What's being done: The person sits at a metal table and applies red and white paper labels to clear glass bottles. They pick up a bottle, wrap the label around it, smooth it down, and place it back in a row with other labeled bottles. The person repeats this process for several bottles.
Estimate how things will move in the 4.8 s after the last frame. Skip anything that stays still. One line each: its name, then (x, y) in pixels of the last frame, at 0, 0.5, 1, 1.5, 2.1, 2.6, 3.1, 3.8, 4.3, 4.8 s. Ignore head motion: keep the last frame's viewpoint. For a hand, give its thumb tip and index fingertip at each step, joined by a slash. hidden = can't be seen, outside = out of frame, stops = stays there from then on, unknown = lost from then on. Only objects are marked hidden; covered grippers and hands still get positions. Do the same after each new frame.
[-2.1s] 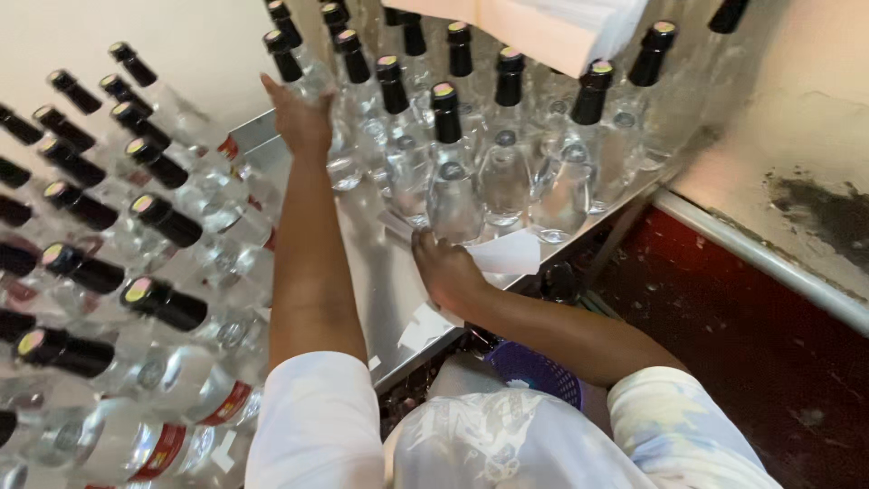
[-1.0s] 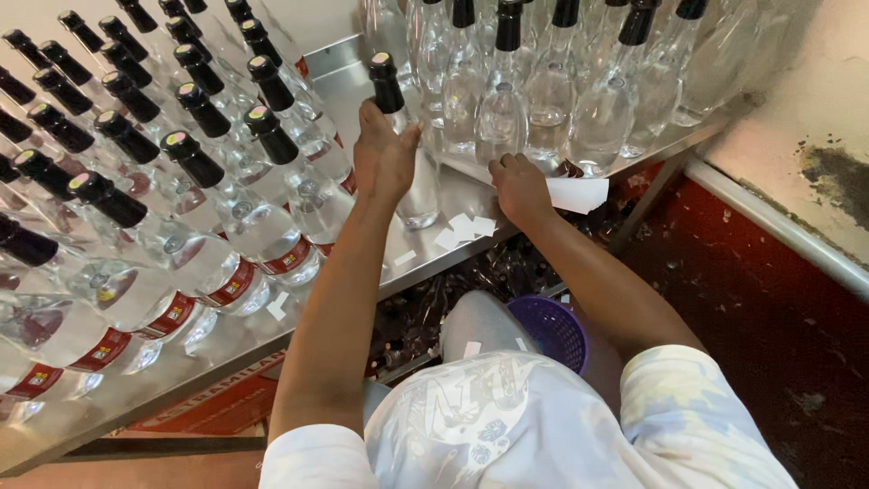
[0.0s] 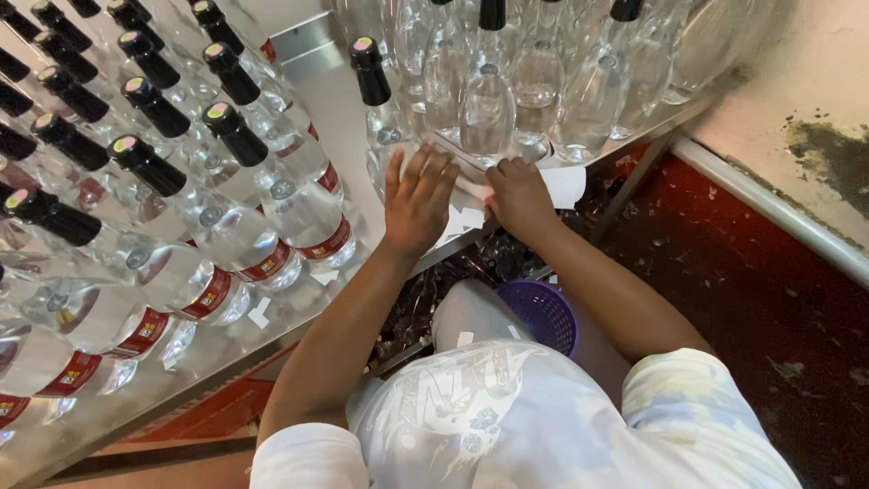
clear glass bottle with black cap: (388, 139) (388, 139) (388, 139) (388, 139) (416, 152) (403, 147) stops
red and white paper label: (475, 166) (504, 192) outside (391, 149) (365, 150) (405, 160) (405, 172) (409, 183) (402, 203) (405, 204)
left hand: (449, 176)/(459, 166) (438, 205)/(446, 198) (316, 83)/(316, 64) (369, 205)/(359, 161) (342, 232)/(349, 191) (367, 217)/(362, 208) (381, 214)/(380, 221) (388, 208)/(388, 205) (417, 207)/(374, 177) (425, 208)/(375, 176)
right hand: (488, 199)/(492, 179) (519, 200)/(519, 205) (462, 20)/outside (444, 171)/(429, 162) (447, 194)/(428, 151) (462, 169)/(463, 142) (461, 185)/(466, 183) (446, 189)/(452, 183) (450, 187)/(455, 182) (451, 184)/(448, 183)

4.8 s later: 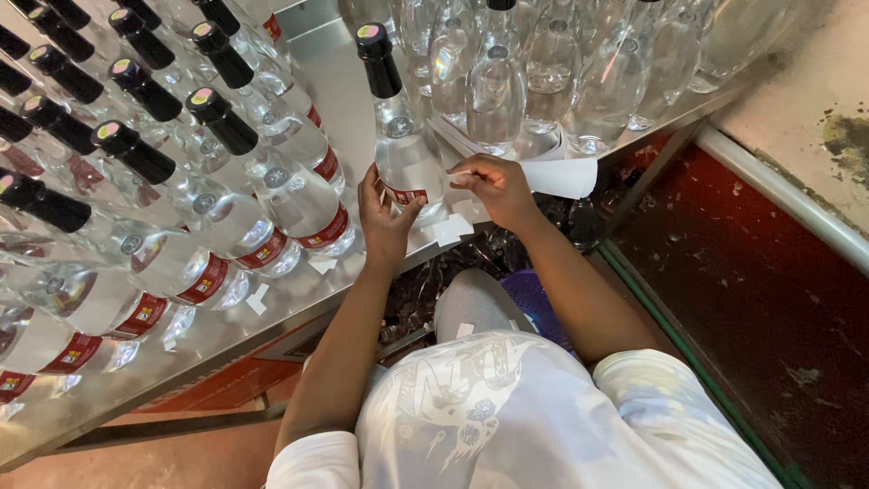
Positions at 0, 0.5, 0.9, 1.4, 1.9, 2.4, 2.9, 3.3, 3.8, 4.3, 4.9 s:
right hand: (454, 176)/(451, 175) (463, 160)/(457, 159) (456, 169)/(458, 164) (466, 158)/(467, 151) (448, 163)/(451, 155) (449, 174)/(449, 162) (453, 176)/(446, 163) (447, 197)/(440, 190) (442, 208)/(469, 213) (437, 199)/(452, 208) (461, 193)/(476, 202)

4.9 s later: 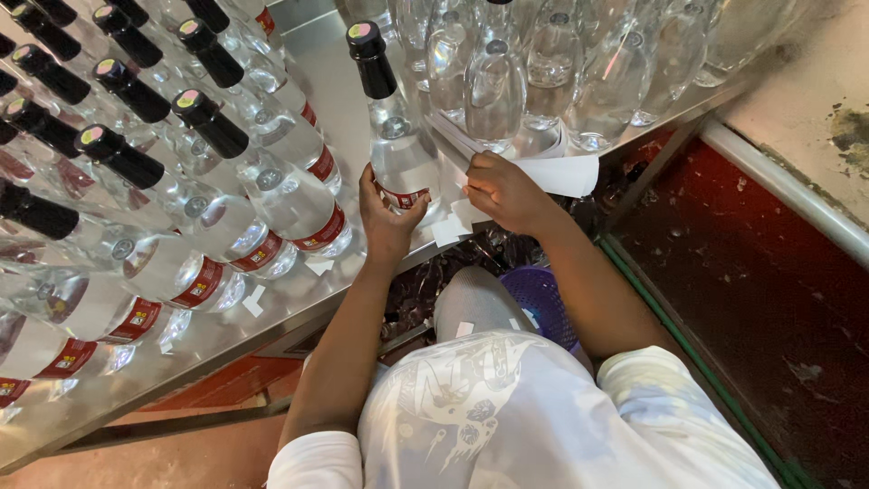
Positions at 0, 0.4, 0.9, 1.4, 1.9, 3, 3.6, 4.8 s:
red and white paper label: (406, 198) (408, 198) (405, 205) (401, 219) (434, 191) (419, 204) (413, 206) (412, 206)
left hand: (431, 202)/(375, 164) (431, 203)/(376, 165) (432, 208)/(376, 156) (383, 204)/(364, 158) (381, 200)/(374, 166) (394, 206)/(368, 174) (394, 218)/(380, 205) (371, 217)/(381, 215)
right hand: (461, 188)/(476, 197) (440, 196)/(452, 205) (430, 207)/(442, 210) (433, 217)/(433, 217) (471, 169)/(454, 150) (351, 97)/(365, 80) (343, 93)/(366, 70) (343, 94)/(363, 72)

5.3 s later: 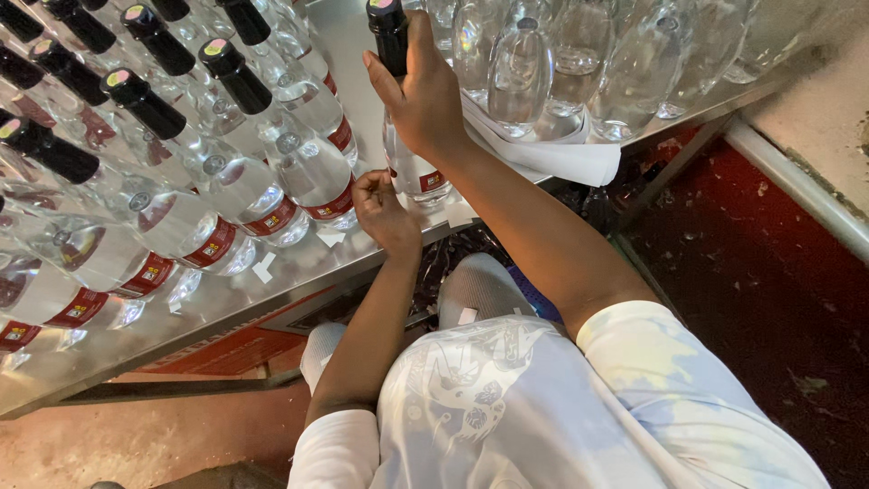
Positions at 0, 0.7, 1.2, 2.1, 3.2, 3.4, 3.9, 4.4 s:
left hand: (382, 176)/(382, 176) (410, 189)/(394, 176) (404, 198)/(400, 179) (427, 206)/(388, 192) (405, 197)/(405, 202) (402, 199)/(402, 203) (389, 203)/(388, 207) (412, 193)/(414, 195)
right hand: (368, 58)/(388, 36) (368, 58)/(394, 5) (371, 58)/(382, 22) (372, 60)/(379, 30) (372, 60)/(389, 52) stops

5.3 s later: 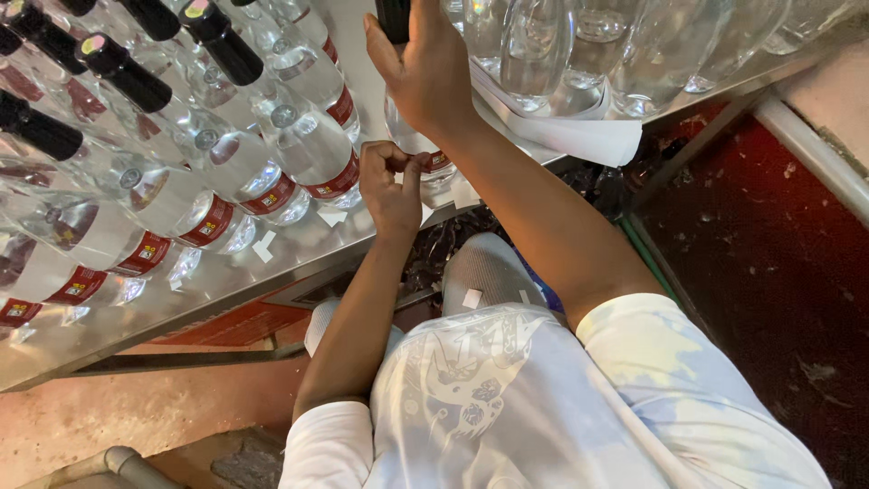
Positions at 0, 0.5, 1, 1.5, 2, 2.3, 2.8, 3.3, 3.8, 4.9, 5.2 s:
clear glass bottle with black cap: (415, 99) (397, 70) outside outside outside stops
clear glass bottle with black cap: hidden hidden outside outside outside outside (395, 47) (422, 78) (428, 63) (429, 77) (429, 77)
red and white paper label: (430, 162) (404, 134) (353, 36) outside outside stops
red and white paper label: hidden hidden hidden hidden hidden hidden hidden hidden hidden (519, 112) (505, 100)
left hand: (421, 157)/(404, 161) (421, 152)/(403, 150) (434, 125)/(423, 127) (422, 140)/(419, 108) (432, 167)/(430, 126) (421, 158)/(421, 114) (437, 136)/(365, 90) (403, 130)/(395, 90) (425, 123)/(390, 86) (396, 114)/(364, 86) (415, 126)/(374, 99)
right hand: (370, 23)/outside (378, 113)/(412, 24) (349, 25)/outside outside outside outside (356, 14)/outside (449, 165)/(460, 112) (446, 155)/(468, 81) (517, 140)/(543, 126) (515, 122)/(524, 107)

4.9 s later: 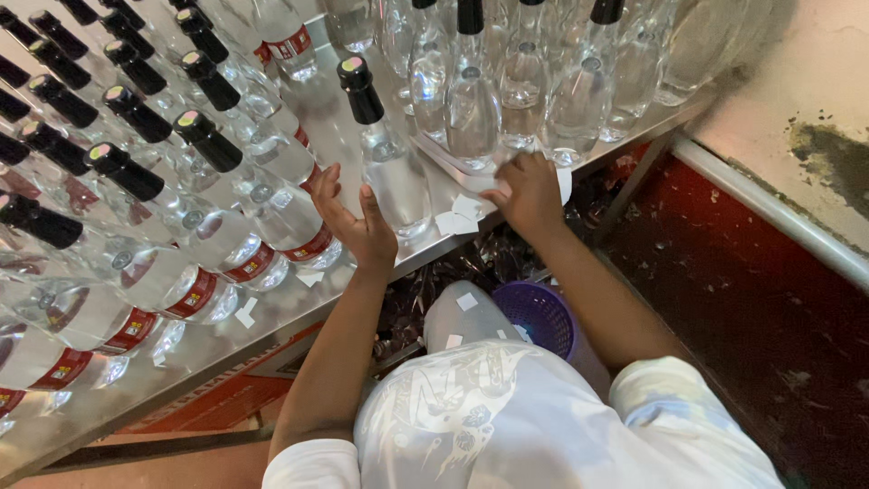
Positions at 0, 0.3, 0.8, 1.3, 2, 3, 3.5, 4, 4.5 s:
red and white paper label: (475, 177) (463, 168) (460, 157) (408, 143) (389, 177) (405, 222) stops
left hand: (367, 190)/(339, 170) (383, 199)/(347, 181) (428, 218)/(441, 202) (324, 183)/(330, 177) (358, 222)/(356, 212) (415, 225)/(377, 198) (416, 223)/(377, 190) stops
right hand: (476, 200)/(497, 186) (473, 185)/(480, 172) (483, 166)/(496, 180) (477, 113)/(482, 111) (450, 184)/(442, 169) (456, 197)/(456, 193) (462, 192)/(452, 192) (453, 185)/(450, 178) (448, 196)/(450, 189)

